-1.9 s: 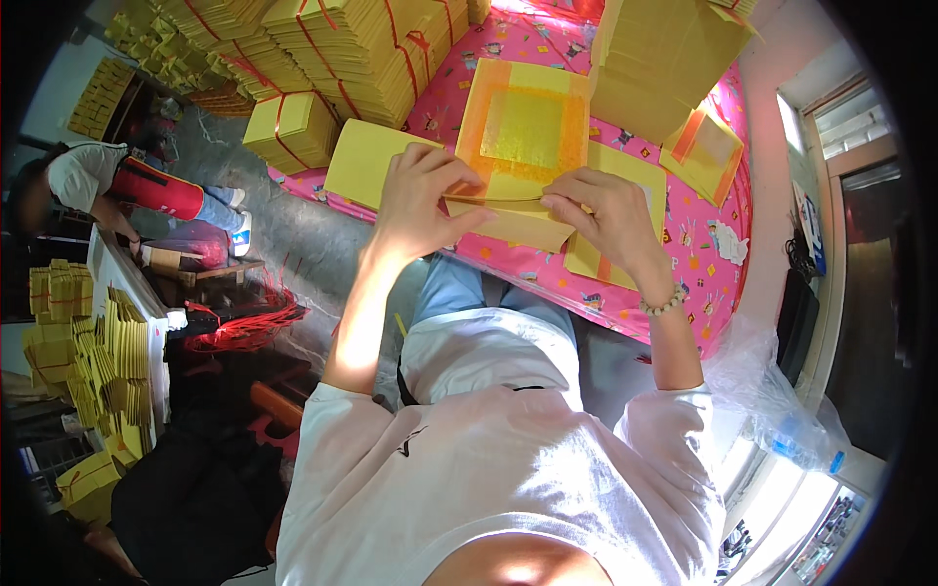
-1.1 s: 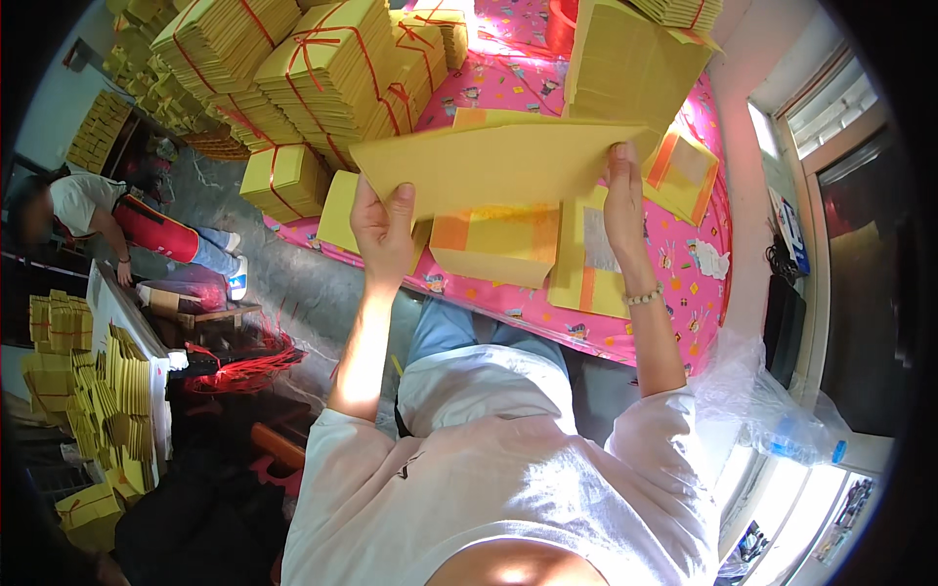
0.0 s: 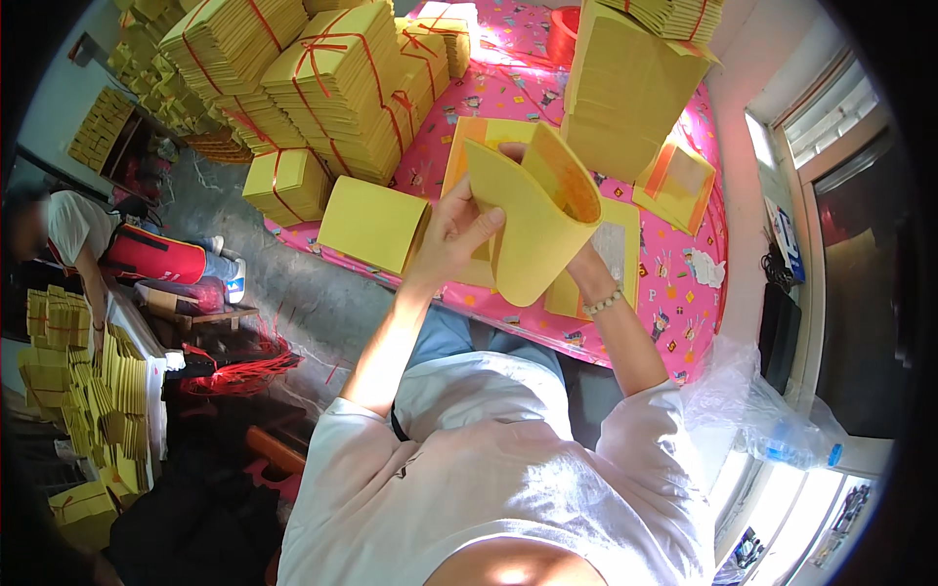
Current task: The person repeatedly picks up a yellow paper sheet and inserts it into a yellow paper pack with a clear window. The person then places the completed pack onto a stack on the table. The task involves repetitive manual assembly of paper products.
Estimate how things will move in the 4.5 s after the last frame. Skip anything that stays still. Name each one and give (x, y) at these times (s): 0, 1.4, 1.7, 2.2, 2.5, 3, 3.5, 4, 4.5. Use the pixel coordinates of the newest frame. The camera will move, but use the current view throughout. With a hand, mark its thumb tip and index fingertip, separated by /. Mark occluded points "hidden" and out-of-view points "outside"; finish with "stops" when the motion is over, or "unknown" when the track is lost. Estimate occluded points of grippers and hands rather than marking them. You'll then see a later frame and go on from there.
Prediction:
yellow joss paper sheet with gold foil: (535, 217) (527, 196) (530, 199) (522, 198) (518, 200) (520, 203) (522, 231) (492, 259) (466, 272)
left hand: (506, 212)/(506, 169) (511, 197)/(500, 166) (513, 201)/(501, 166) (510, 189)/(507, 165) (507, 189)/(508, 172) (504, 188)/(506, 169) (500, 223)/(497, 190) (468, 251)/(468, 213) (441, 264)/(438, 230)
right hand: (518, 193)/(511, 149) (534, 208)/(539, 180) (536, 210)/(540, 184) (535, 200)/(530, 188) (532, 199)/(524, 190) (542, 186)/(526, 194) (550, 205)/(535, 198) (527, 226)/(515, 222) (494, 263)/(488, 266)

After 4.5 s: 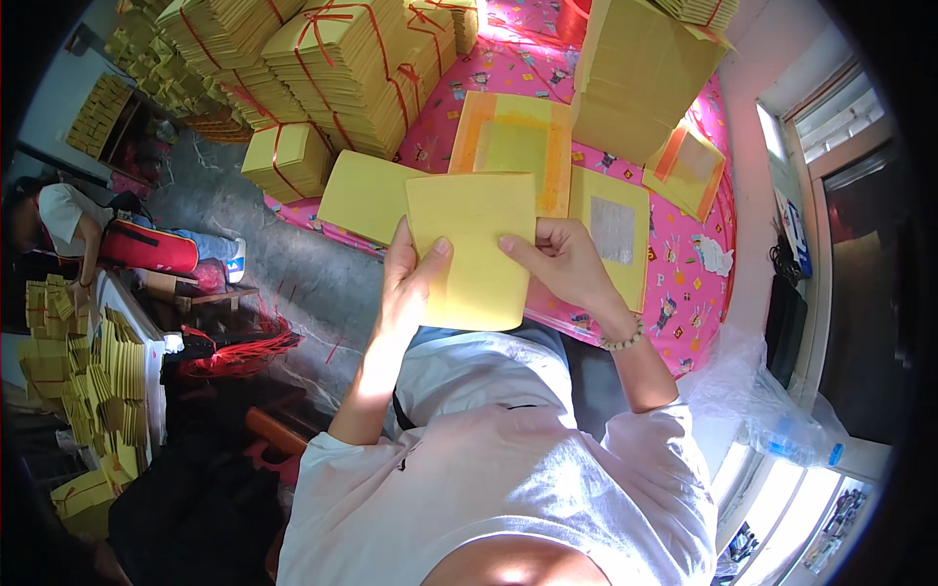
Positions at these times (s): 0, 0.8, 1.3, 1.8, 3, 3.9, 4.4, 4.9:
yellow joss paper sheet with gold foil: (473, 249) (393, 240) (346, 197) (50, 453) (357, 191) (377, 194) (371, 196) (367, 192)
left hand: (447, 240)/(444, 204) (380, 246)/(363, 214) (334, 159)/(342, 133) unknown
right hand: (503, 240)/(496, 244) (461, 286)/(459, 287) (496, 116)/(459, 124) (406, 343)/(378, 302) (399, 158)/(400, 149) (424, 143)/(419, 128) (546, 251)/(548, 221) (546, 229)/(547, 227)

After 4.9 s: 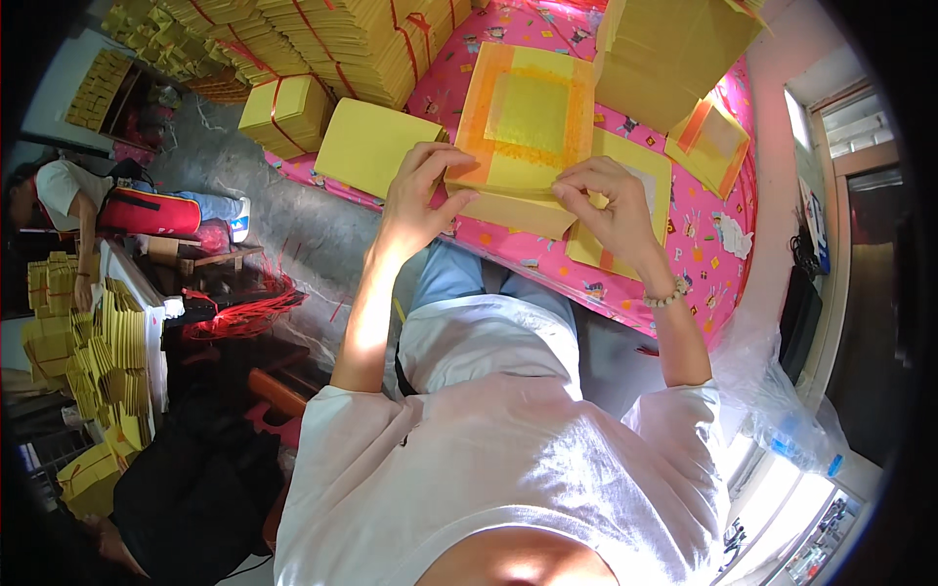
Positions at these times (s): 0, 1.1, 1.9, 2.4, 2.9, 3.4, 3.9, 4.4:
yellow joss paper sheet with gold foil: (528, 117) (528, 117) (531, 111) (536, 107) (552, 121) (549, 118) (557, 123) (556, 129)
left hand: (470, 197)/(467, 162) (471, 193)/(468, 163) (495, 180)/(502, 149) (479, 134)/(488, 107) (516, 134)/(496, 83) (523, 136)/(514, 106) (533, 107)/(535, 85) (535, 104)/(541, 94)
right hand: (564, 191)/(565, 189) (565, 185)/(564, 186) (564, 181)/(567, 179) (573, 149)/(620, 75) (539, 168)/(549, 110) (543, 162)/(548, 121) (564, 124)/(562, 106) (570, 123)/(558, 115)

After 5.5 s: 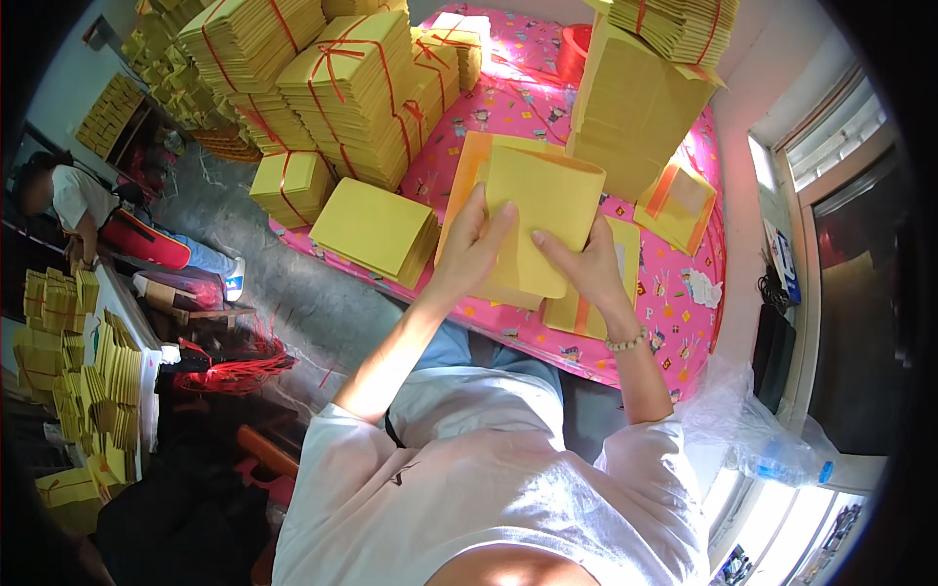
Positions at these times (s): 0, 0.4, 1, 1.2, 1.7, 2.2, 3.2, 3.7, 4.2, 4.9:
yellow joss paper sheet with gold foil: (538, 217) (539, 231) (525, 247) (520, 260) (500, 265) (451, 284) (382, 293) (357, 222) (377, 222) (377, 226)
left hand: (514, 205)/(518, 184) (510, 214)/(509, 193) (494, 226)/(499, 205) (488, 233)/(494, 212) (470, 239)/(477, 220) (417, 268)/(419, 247) (347, 292)/(350, 271) (329, 231)/(336, 217) (361, 231)/(359, 225) (368, 237)/(339, 230)
right hand: (536, 235)/(552, 193) (542, 244)/(553, 201) (560, 216)/(552, 209) (565, 213)/(558, 212) (529, 258)/(520, 259) (481, 303)/(482, 305) (406, 240)/(402, 247) (408, 180)/(416, 179) (404, 202)/(413, 195) (416, 197)/(420, 192)

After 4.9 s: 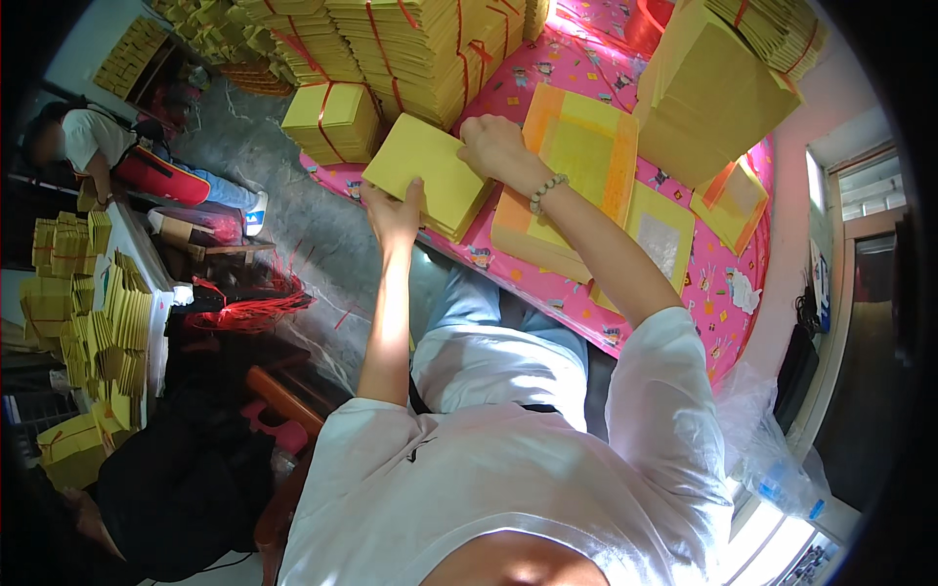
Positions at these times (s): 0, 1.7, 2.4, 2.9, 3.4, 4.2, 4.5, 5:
yellow joss paper sheet with gold foil: (577, 158) (577, 158) (578, 166) (585, 161) (595, 179) (607, 180) (603, 192) (599, 195)
left hand: (412, 181)/(379, 170) (470, 191)/(472, 171) (501, 216)/(502, 201) (547, 223)/(566, 199) (545, 193)/(556, 175) (580, 190)/(579, 144) (583, 175)/(588, 143) (578, 166)/(580, 147)
right hand: (471, 144)/(474, 139) (592, 243)/(592, 235) (592, 239)/(592, 235) (595, 232)/(596, 226) (609, 218)/(671, 146) (601, 206)/(613, 167) (615, 193)/(615, 169) (620, 189)/(607, 177)

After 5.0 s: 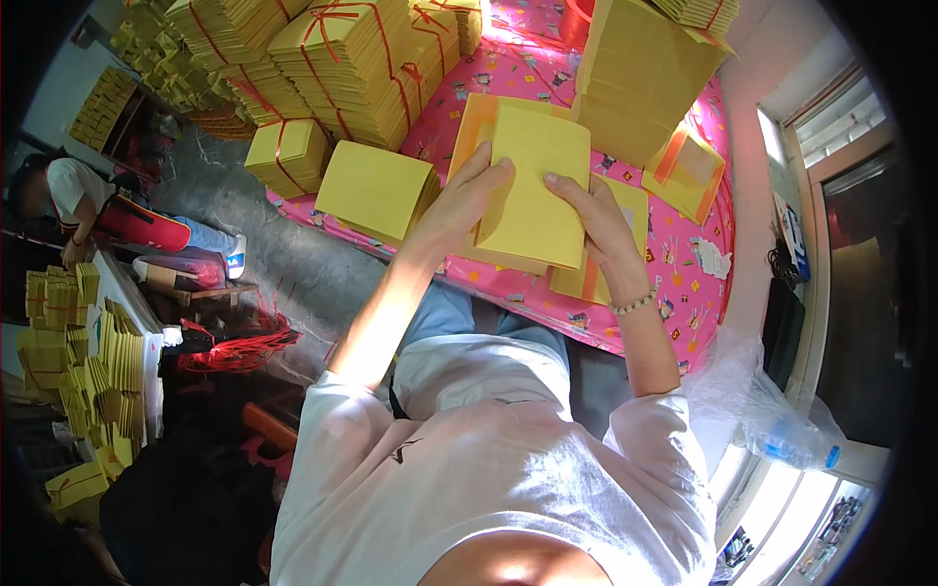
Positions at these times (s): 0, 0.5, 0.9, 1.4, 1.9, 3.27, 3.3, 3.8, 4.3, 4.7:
yellow joss paper sheet with gold foil: (533, 185) (539, 191) (537, 201) (522, 212) (508, 226) (388, 240) (387, 240) (400, 264) (361, 177) (380, 185)
left hand: (508, 160)/(512, 144) (507, 167)/(517, 150) (508, 180)/(513, 157) (490, 191)/(494, 170) (478, 200)/(484, 178) (358, 248)/(356, 224) (355, 251)/(353, 227) (366, 265)/(373, 243) (337, 190)/(346, 186) (360, 199)/(363, 197)
right hand: (550, 174)/(541, 166) (542, 190)/(549, 166) (540, 210)/(555, 170) (557, 185)/(550, 175) (556, 193)/(549, 190) (465, 289)/(471, 286) (464, 290)/(470, 288) (418, 221)/(432, 226) (390, 151)/(398, 141) (405, 170)/(412, 156)

